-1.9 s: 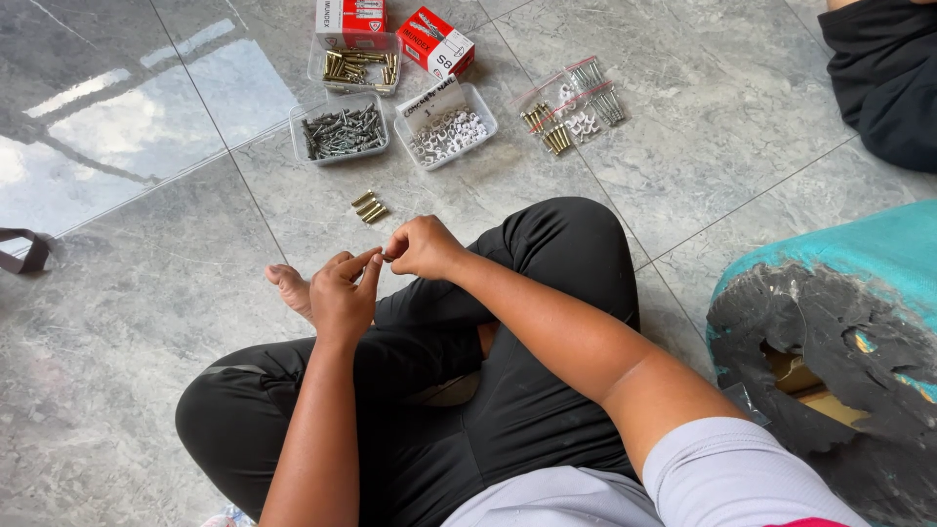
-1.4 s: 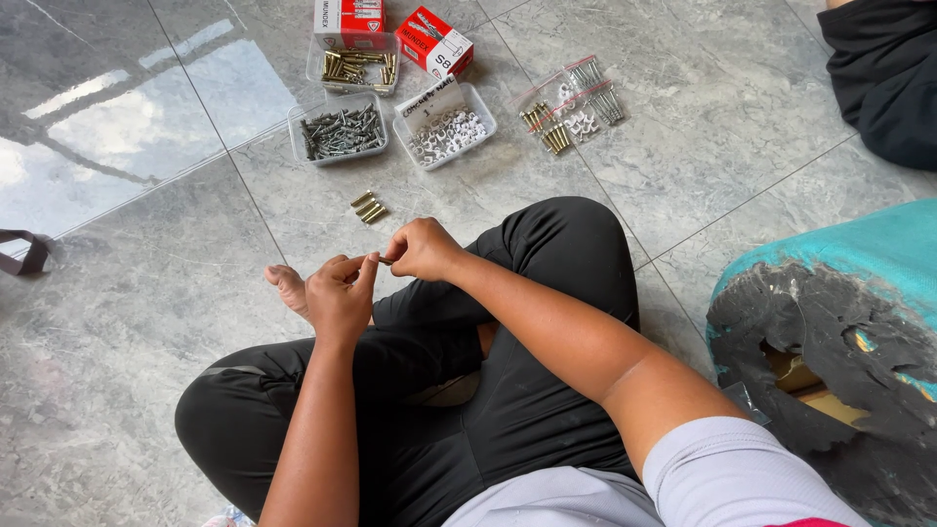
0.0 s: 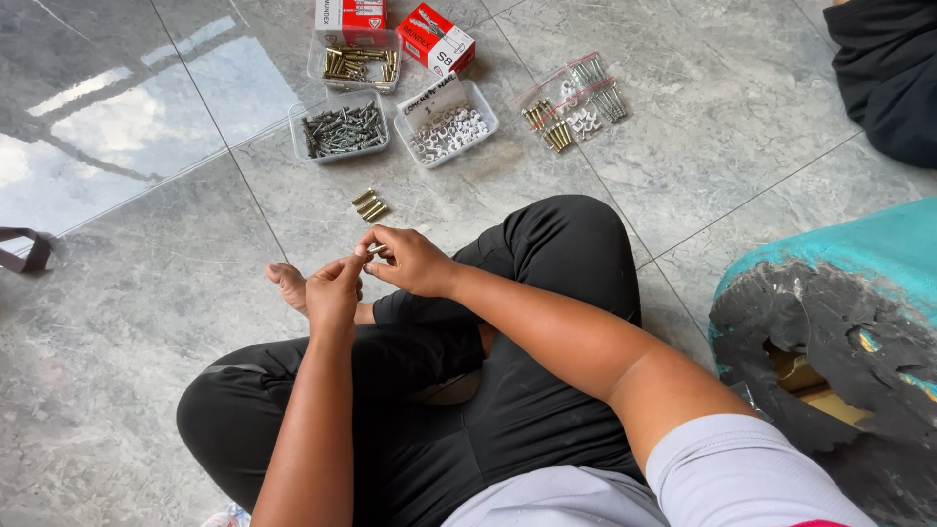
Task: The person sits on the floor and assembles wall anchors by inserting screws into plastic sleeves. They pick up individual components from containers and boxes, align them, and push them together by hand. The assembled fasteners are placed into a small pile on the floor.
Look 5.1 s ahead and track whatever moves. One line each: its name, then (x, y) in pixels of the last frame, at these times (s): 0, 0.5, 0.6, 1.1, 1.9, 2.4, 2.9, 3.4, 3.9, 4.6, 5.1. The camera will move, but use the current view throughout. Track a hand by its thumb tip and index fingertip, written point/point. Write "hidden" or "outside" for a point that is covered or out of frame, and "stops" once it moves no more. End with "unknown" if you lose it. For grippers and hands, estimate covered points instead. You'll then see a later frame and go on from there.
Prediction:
left hand: (364, 247)/(370, 261) (335, 264)/(348, 239) (341, 273)/(347, 240) (352, 261)/(343, 234) (358, 260)/(361, 241) (366, 258)/(358, 249) (368, 260)/(356, 251) (376, 261)/(365, 254) (372, 259)/(364, 257) (360, 256)/(357, 254) (362, 256)/(358, 253)
right hand: (369, 265)/(359, 254) (370, 256)/(372, 244) (371, 254)/(373, 242) (373, 246)/(375, 234) (368, 253)/(372, 243) (370, 260)/(374, 245) (368, 263)/(372, 250) (370, 267)/(372, 252) (372, 268)/(371, 252) (372, 239)/(375, 260) (376, 240)/(373, 246)

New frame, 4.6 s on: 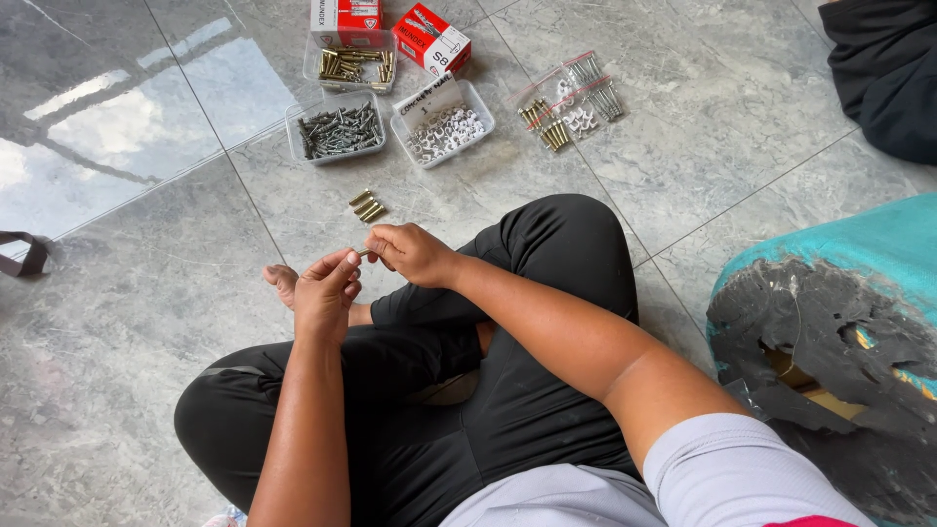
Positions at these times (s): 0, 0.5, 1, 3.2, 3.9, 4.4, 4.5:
brass sleeve anchor bolt: (367, 252) (371, 245) (367, 252) hidden hidden (476, 285) (462, 295)
small metal nut: hidden hidden hidden (414, 283) (401, 273) (424, 244) (415, 221)
left hand: (357, 255)/(354, 253) (360, 255)/(355, 252) (366, 255)/(358, 250) (405, 292)/(397, 284) (402, 270)/(401, 276) (425, 239)/(416, 239) (421, 224)/(414, 226)

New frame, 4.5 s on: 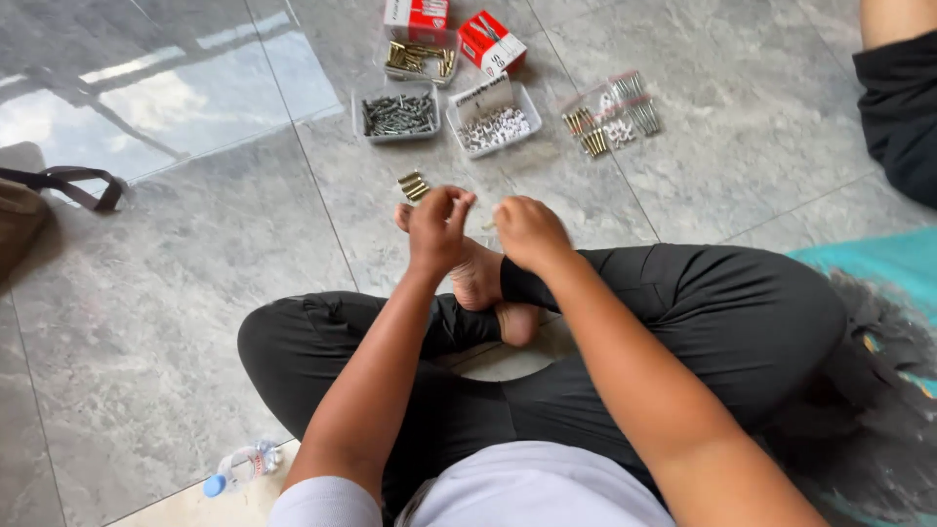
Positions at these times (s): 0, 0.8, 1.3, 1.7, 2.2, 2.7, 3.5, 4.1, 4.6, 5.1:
brass sleeve anchor bolt: (508, 264) (418, 317) (467, 230) (469, 228) (471, 226) (470, 229) (468, 229) (466, 230) (477, 215) (478, 218)
small metal nut: (470, 198) (418, 218) (460, 232) (459, 227) (461, 224) (463, 226) hidden hidden hidden hidden
left hand: (474, 202)/(467, 204) (417, 217)/(420, 224) (459, 232)/(464, 236) (455, 224)/(459, 236) (460, 222)/(463, 235) (461, 222)/(461, 228) (450, 222)/(455, 238) (447, 224)/(455, 236) (435, 242)/(442, 214) (437, 235)/(445, 214)
right hand: (500, 220)/(509, 232) (421, 300)/(422, 318) (473, 213)/(474, 239) (476, 215)/(480, 240) (478, 214)/(480, 239) (478, 216)/(478, 241) (455, 234)/(454, 225) (455, 237)/(457, 228) (465, 221)/(466, 214) (466, 225)/(466, 217)

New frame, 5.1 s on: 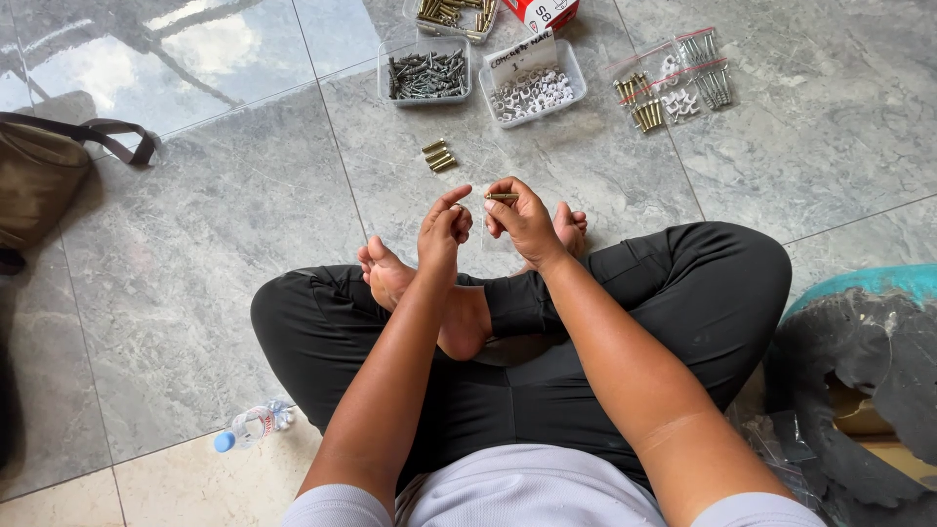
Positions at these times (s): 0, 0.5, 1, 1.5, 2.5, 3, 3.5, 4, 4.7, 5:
brass sleeve anchor bolt: (501, 196) (502, 195) (496, 203) (494, 203) (490, 206) (487, 207) (484, 210) (486, 211) (485, 201) (477, 200)
left hand: (456, 211)/(466, 188) (465, 199)/(474, 194) (477, 208)/(473, 193) (479, 208)/(473, 200) (481, 208)/(473, 199) (476, 211)/(472, 201) (472, 214)/(471, 206) (473, 216)/(471, 207) (484, 209)/(478, 199) (483, 205)/(478, 199)
right hand: (486, 203)/(488, 194) (488, 200)/(490, 193) (481, 208)/(483, 201) (486, 209)/(484, 204) (499, 203)/(500, 220) (499, 190)/(499, 237) (493, 203)/(500, 236) (493, 194)/(501, 226) (496, 190)/(491, 213) (489, 194)/(481, 216)

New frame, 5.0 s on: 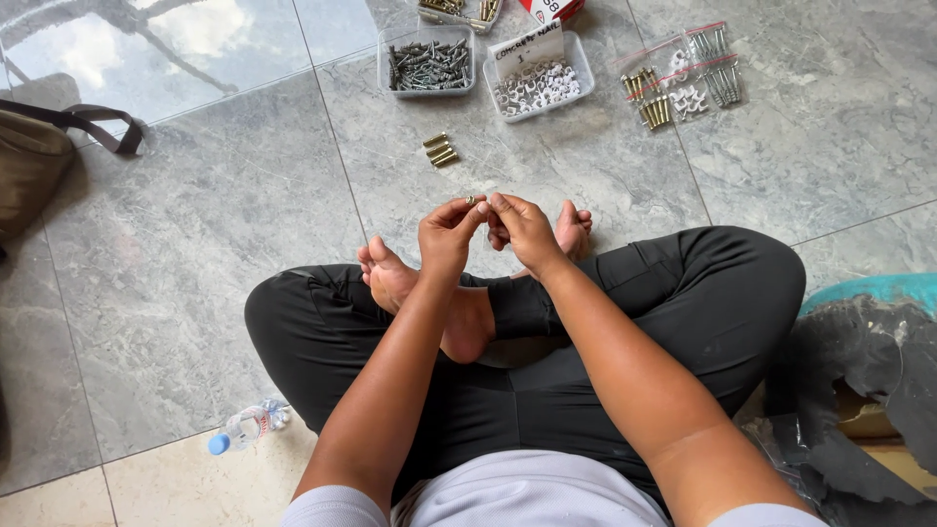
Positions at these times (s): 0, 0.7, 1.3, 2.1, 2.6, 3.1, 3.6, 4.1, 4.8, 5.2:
brass sleeve anchor bolt: (480, 199) (473, 204) (459, 178) (446, 168) stops
left hand: (487, 204)/(482, 198) (465, 205)/(467, 202) (403, 156)/(400, 144) (407, 155)/(409, 144) (414, 154)/(417, 147) (416, 151)/(422, 149) (420, 158)/(424, 155) (413, 158)/(421, 159) stops
right hand: (493, 192)/(485, 216) (476, 207)/(474, 196) (465, 173)/(460, 168) (452, 172)/(447, 164) (469, 15)/(462, 8) (447, 9)/(451, 10) outside (455, 6)/outside (469, 5)/(464, 7) (463, 12)/(466, 3)

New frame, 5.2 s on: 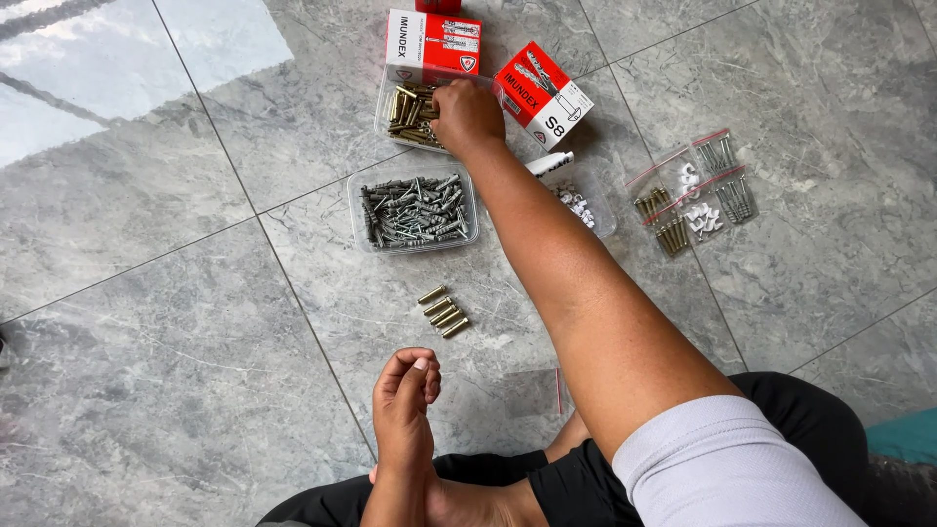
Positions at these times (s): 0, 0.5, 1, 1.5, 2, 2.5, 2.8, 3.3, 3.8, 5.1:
brass anchor parts: hidden hidden (452, 103) hidden hidden hidden hidden hidden hidden (471, 74)
right hand: (437, 122)/(441, 112) (430, 114)/(439, 118) (451, 87)/(443, 87) (440, 101)/(440, 116) (465, 125)/(459, 123) (473, 118)/(463, 122) (471, 117)/(460, 121) (467, 120)/(459, 124) (467, 124)/(460, 127) (481, 38)/(448, 50)

